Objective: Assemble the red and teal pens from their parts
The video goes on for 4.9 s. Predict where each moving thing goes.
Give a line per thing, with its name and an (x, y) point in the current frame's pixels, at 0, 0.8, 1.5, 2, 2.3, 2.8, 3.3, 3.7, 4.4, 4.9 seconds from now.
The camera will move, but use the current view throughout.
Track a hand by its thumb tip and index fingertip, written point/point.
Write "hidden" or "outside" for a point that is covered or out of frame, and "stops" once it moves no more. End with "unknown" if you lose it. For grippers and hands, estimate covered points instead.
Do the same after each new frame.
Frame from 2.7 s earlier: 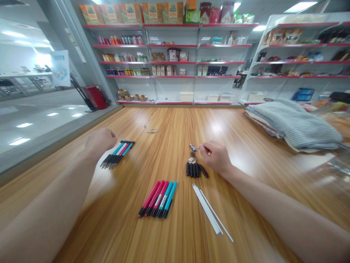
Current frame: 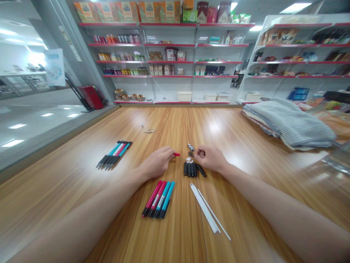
red pen barrel: (175, 155) (175, 156) (175, 155) (176, 156) (178, 157) (180, 157) (182, 158) (181, 158) (175, 155) (175, 155)
white ink refill: (213, 214) (213, 214) (213, 214) (213, 214) (213, 214) (213, 214) (213, 214) (213, 214) (213, 214) (222, 209)
left hand: (174, 156)/(177, 156) (174, 156)/(176, 158) (174, 157)/(177, 157) (175, 158)/(179, 157) (177, 160)/(182, 157) (179, 161)/(184, 157) (180, 161)/(185, 158) (179, 161)/(185, 157) (174, 157)/(178, 154) (173, 157)/(180, 154)
right hand: (197, 155)/(198, 157) (194, 159)/(192, 159) (194, 161)/(192, 161) (194, 160)/(193, 161) (193, 155)/(191, 155) (191, 156)/(191, 155) (189, 158)/(190, 157) (189, 159)/(189, 157) (202, 194)/(213, 188) (214, 201)/(218, 197)

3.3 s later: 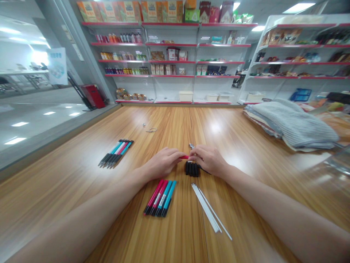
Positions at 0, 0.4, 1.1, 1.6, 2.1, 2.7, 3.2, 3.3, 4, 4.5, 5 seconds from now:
red pen barrel: (183, 157) (183, 157) (176, 154) (176, 154) (178, 155) (177, 156) (176, 155) (176, 155) hidden hidden hidden
white ink refill: (214, 213) (214, 213) (214, 213) (223, 209) (198, 164) (193, 145) (186, 156) (186, 156) (186, 157) (186, 157) (182, 153)
left hand: (181, 161)/(186, 157) (181, 161)/(186, 157) (175, 157)/(180, 154) (175, 156)/(181, 153) (175, 159)/(182, 156) (178, 158)/(183, 155) (179, 157)/(183, 153) (179, 158)/(183, 153) (179, 158)/(183, 154) (180, 160)/(184, 154) (176, 156)/(176, 156)
right hand: (191, 158)/(191, 157) (190, 159)/(190, 156) (203, 194)/(215, 188) (216, 200)/(219, 197) (201, 158)/(199, 159) (198, 144)/(199, 143) (193, 160)/(191, 160) (193, 160)/(192, 161) (193, 162)/(193, 164) (192, 161)/(195, 164) (202, 148)/(205, 154)

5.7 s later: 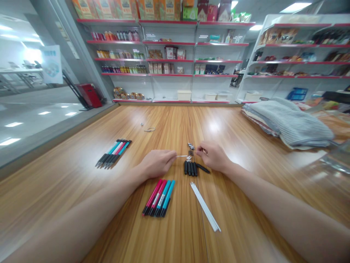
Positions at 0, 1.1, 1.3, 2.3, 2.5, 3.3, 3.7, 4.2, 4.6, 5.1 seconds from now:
black pen grip: (203, 169) hidden hidden (200, 150) (200, 152) (195, 152) (195, 152) (188, 157) stops
left hand: (176, 159)/(173, 161) (178, 160)/(177, 162) (181, 162)/(178, 163) (178, 160)/(177, 161) stops
right hand: (198, 152)/(199, 154) (194, 155)/(193, 157) (190, 159)/(190, 160) (201, 150)/(200, 151) (201, 152)/(200, 151) (199, 154)/(196, 151) (198, 155)/(195, 152) (193, 160)/(191, 158) stops

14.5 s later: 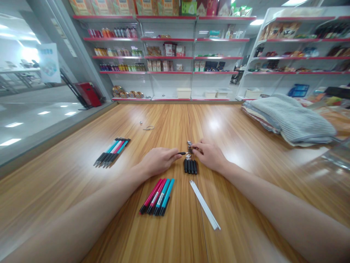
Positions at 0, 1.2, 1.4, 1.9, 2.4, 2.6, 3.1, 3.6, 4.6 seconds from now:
silver pen tip: hidden hidden hidden hidden hidden hidden hidden (190, 142) (187, 150)
right hand: (194, 150)/(191, 147) (195, 149)/(194, 147) (196, 150)/(193, 147) (197, 149)/(201, 151) (198, 150)/(200, 150) (198, 150)/(201, 150) (201, 148)/(200, 149) (197, 146)/(190, 144) (191, 152)/(188, 150)

